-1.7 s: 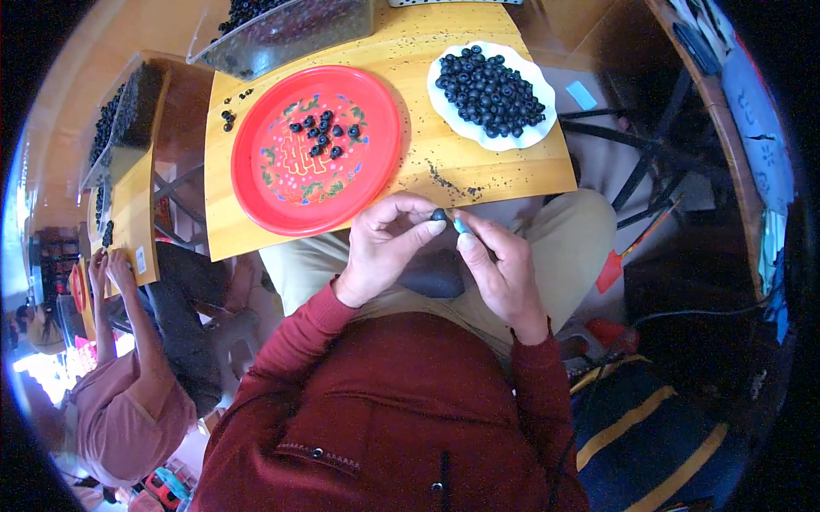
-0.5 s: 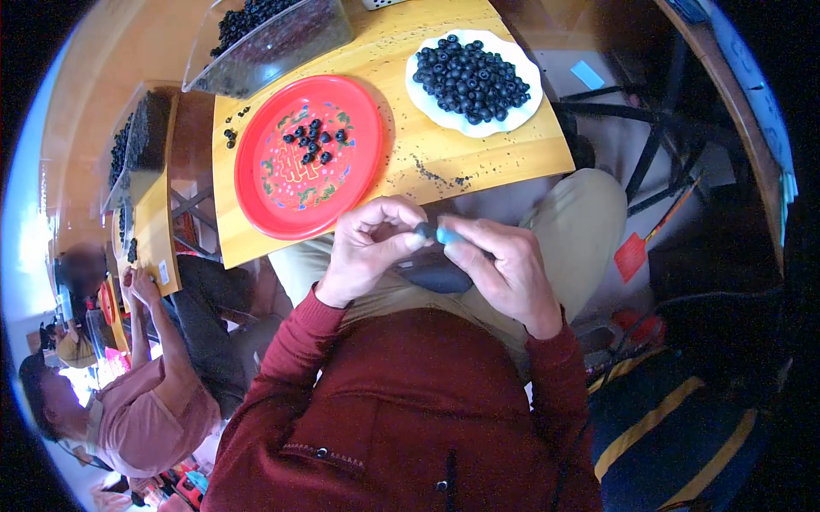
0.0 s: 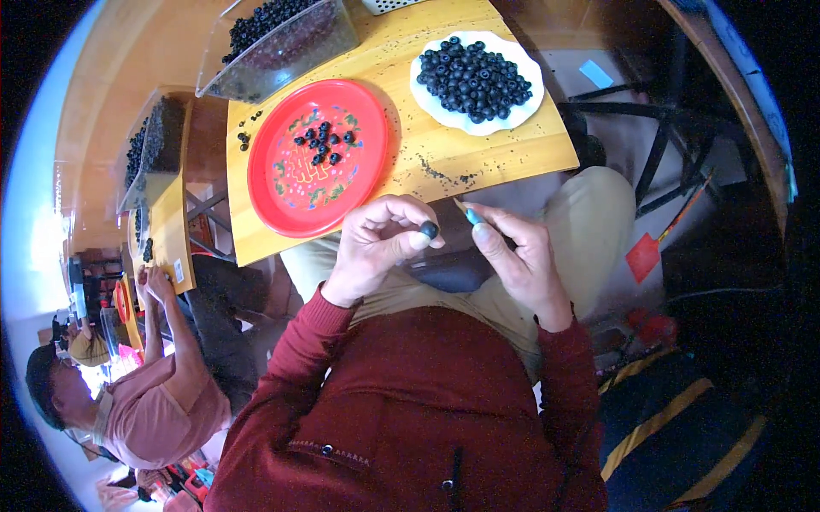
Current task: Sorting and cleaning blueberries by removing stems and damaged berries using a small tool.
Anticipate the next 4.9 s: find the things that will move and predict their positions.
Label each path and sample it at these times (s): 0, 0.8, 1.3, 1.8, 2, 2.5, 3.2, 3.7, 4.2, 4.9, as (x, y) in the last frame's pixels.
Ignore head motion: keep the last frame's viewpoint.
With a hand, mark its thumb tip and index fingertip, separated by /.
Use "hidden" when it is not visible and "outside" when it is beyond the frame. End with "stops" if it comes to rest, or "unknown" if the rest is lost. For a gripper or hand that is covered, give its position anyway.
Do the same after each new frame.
small teal-handled craft knife: (474, 218) (477, 205) (481, 208) (493, 212) (496, 212) (496, 212) (497, 212) (497, 211) (501, 213) (474, 206)
blueberry: (428, 229) (367, 184) hidden hidden hidden hidden hidden hidden hidden hidden
blueberry: hidden hidden hidden hidden hidden hidden hidden hidden (421, 131) (404, 191)
left hand: (425, 241)/(427, 224) (365, 194)/(361, 182) (360, 151)/(353, 141) (464, 119)/(465, 100) (463, 118)/(465, 102) (473, 124)/(473, 109) (486, 125)/(484, 109) (481, 125)/(479, 107) (419, 135)/(421, 128) (388, 194)/(398, 174)
right hand: (474, 227)/(468, 207) (464, 215)/(459, 213) (470, 217)/(464, 213) (478, 217)/(475, 215) (482, 214)/(479, 217) (482, 211)/(482, 219) (484, 213)/(481, 219) (483, 216)/(479, 213) (483, 215)/(481, 216) (452, 212)/(449, 209)

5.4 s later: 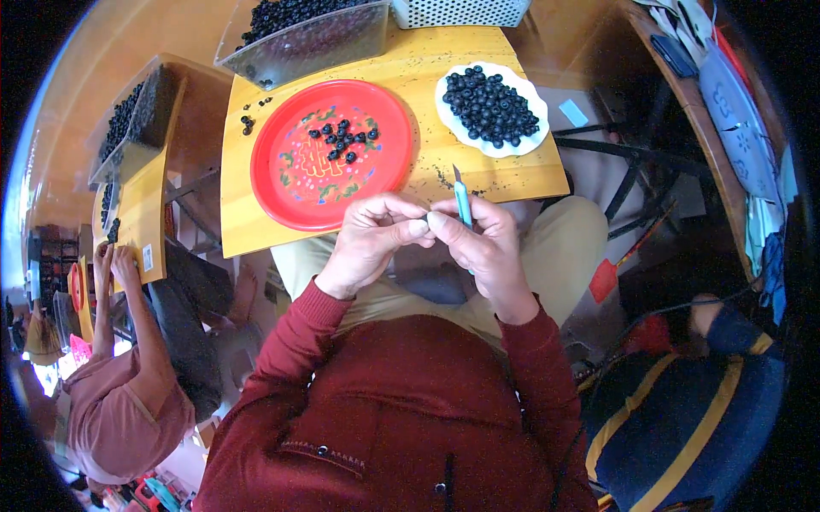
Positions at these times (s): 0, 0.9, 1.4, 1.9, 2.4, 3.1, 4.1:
small teal-handled craft knife: (463, 205) (440, 231) (445, 241) (451, 231) (469, 232) (470, 227) (496, 227)
blueberry: (427, 219) (421, 221) (426, 230) (413, 251) (423, 240) (351, 159) hidden
left hand: (415, 224)/(420, 210) (413, 225)/(408, 212) (419, 235)/(400, 229) (411, 255)/(378, 246) (418, 245)/(393, 234) (346, 169)/(340, 155) (464, 150)/(472, 138)
right hand: (436, 217)/(428, 214) (442, 242)/(439, 223) (445, 249)/(443, 232) (461, 241)/(456, 226) (473, 241)/(464, 226) (473, 238)/(463, 227) (498, 235)/(488, 227)

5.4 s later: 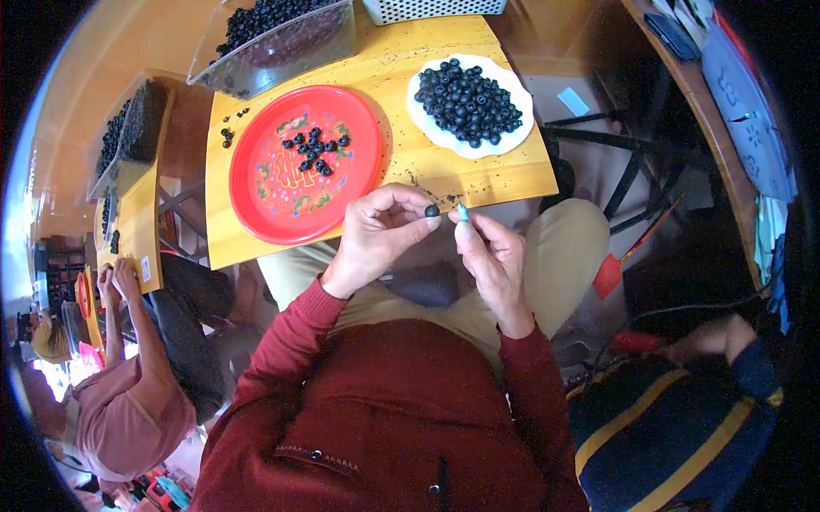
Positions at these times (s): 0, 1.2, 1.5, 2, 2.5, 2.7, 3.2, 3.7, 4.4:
small teal-handled craft knife: (463, 214) (455, 239) (458, 242) (463, 251) (502, 234) (488, 233) (467, 236) (474, 221) (469, 223)
blueberry: (432, 211) (437, 229) (441, 231) (441, 240) (437, 268) (441, 251) (443, 250) (392, 197) hidden
left hand: (431, 223)/(429, 203) (434, 239)/(422, 219) (437, 244)/(422, 221) (438, 251)/(404, 238) (436, 269)/(388, 255) (436, 262)/(396, 247) (437, 259)/(403, 247) (388, 209)/(366, 212) (393, 164)/(392, 153)
right hand: (457, 227)/(451, 219) (455, 250)/(455, 232) (461, 252)/(463, 233) (467, 261)/(463, 242) (497, 241)/(491, 230) (492, 243)/(483, 230) (456, 250)/(460, 262) (461, 227)/(467, 247) (459, 231)/(463, 247)

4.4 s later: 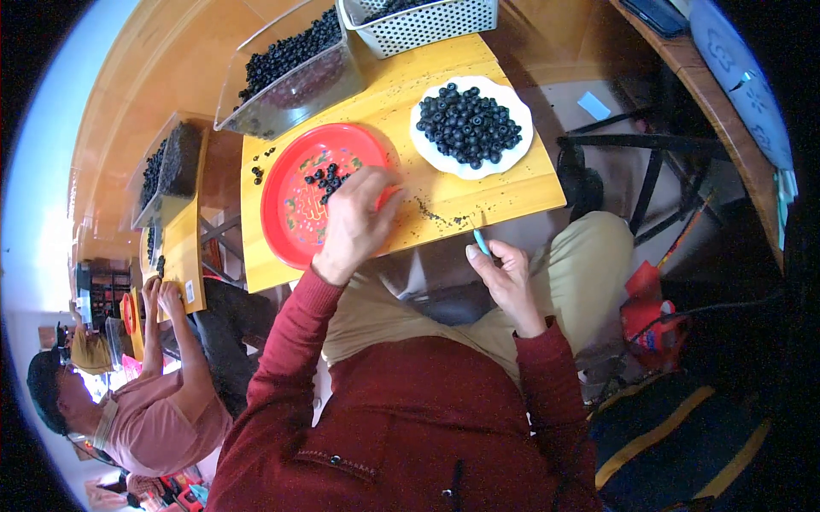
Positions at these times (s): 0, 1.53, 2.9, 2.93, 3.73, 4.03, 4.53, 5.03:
small teal-handled craft knife: (482, 242) (501, 246) (470, 257) (470, 256) (437, 249) (413, 262) (418, 268) (461, 242)
blueberry: hidden (452, 207) (429, 264) (428, 264) (392, 260) (387, 255) (398, 259) (389, 301)
left hand: (400, 192)/(397, 182) (452, 220)/(451, 202) (437, 274)/(433, 259) (436, 275)/(432, 258) (397, 266)/(395, 249) (390, 260)/(388, 247) (393, 263)/(391, 251) (389, 302)/(386, 292)
right hand: (471, 251)/(478, 266) (487, 250)/(490, 264) (443, 262)/(436, 260) (442, 261)/(435, 260) (414, 260)/(407, 263) (411, 272)/(414, 254) (419, 276)/(418, 257) (464, 250)/(461, 237)

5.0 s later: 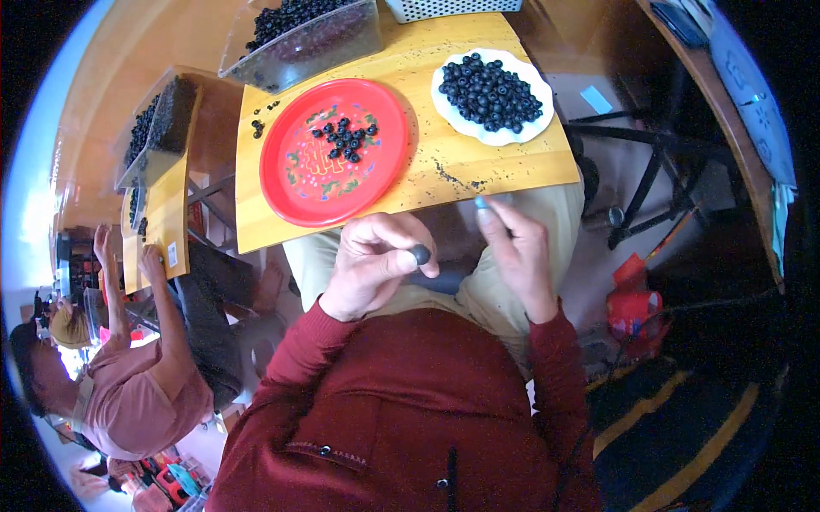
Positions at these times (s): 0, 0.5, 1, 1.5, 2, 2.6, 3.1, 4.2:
small teal-handled craft knife: (480, 204) (465, 226) (471, 221) (484, 214) (509, 219) (505, 219) (509, 218) (477, 202)
blueberry: (419, 253) (424, 220) (357, 162) (346, 166) (337, 171) stops
blueberry: hidden hidden hidden hidden hidden hidden (488, 144) (447, 193)
left hand: (412, 257)/(410, 245) (412, 226)/(414, 216) (355, 171)/(350, 166) (388, 152)/(384, 142) (488, 145)/(488, 124) (496, 145)/(488, 130) (492, 155)/(497, 137) (427, 190)/(437, 182)
right hand: (484, 212)/(479, 199) (469, 237)/(465, 216) (473, 231)/(469, 213) (486, 222)/(483, 209) (512, 227)/(507, 216) (507, 228)/(503, 216) (511, 227)/(506, 214) (452, 207)/(456, 189)

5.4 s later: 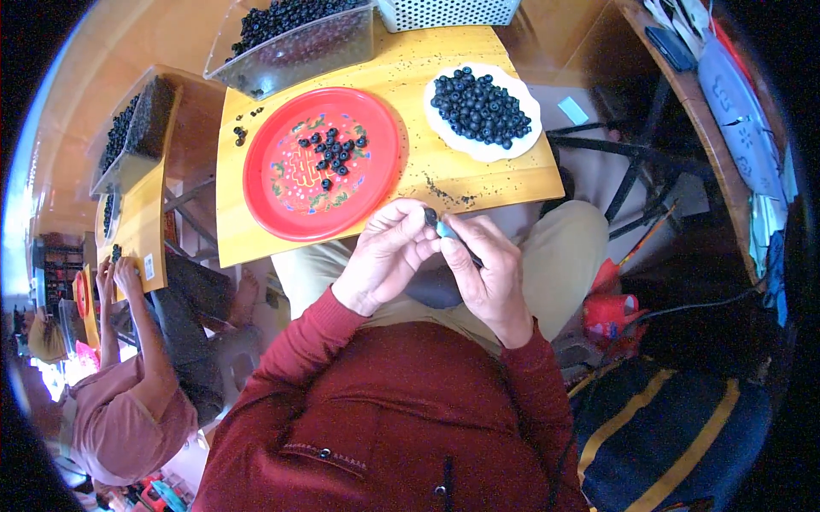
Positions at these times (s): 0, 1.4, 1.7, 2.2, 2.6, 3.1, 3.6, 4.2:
small teal-handled craft knife: (446, 230) (482, 222) (485, 221) (514, 223) (518, 224) (515, 222) (511, 222) (487, 228)
blueberry: (429, 215) (382, 186) (381, 178) (379, 167) stops
blueberry: hidden hidden hidden hidden hidden (502, 158) (467, 189) (446, 221)
left hand: (409, 213)/(420, 210) (379, 193)/(377, 186) (368, 172)/(365, 164) (502, 165)/(507, 146) (500, 162)/(502, 151) (499, 168)/(501, 158) (467, 198)/(469, 179) (445, 229)/(444, 214)
right hand: (446, 239)/(449, 218) (484, 231)/(481, 215) (489, 228)/(484, 216) (521, 228)/(507, 222) (523, 230)/(512, 222) (519, 229)/(508, 222) (515, 228)/(503, 221) (491, 237)/(484, 223)

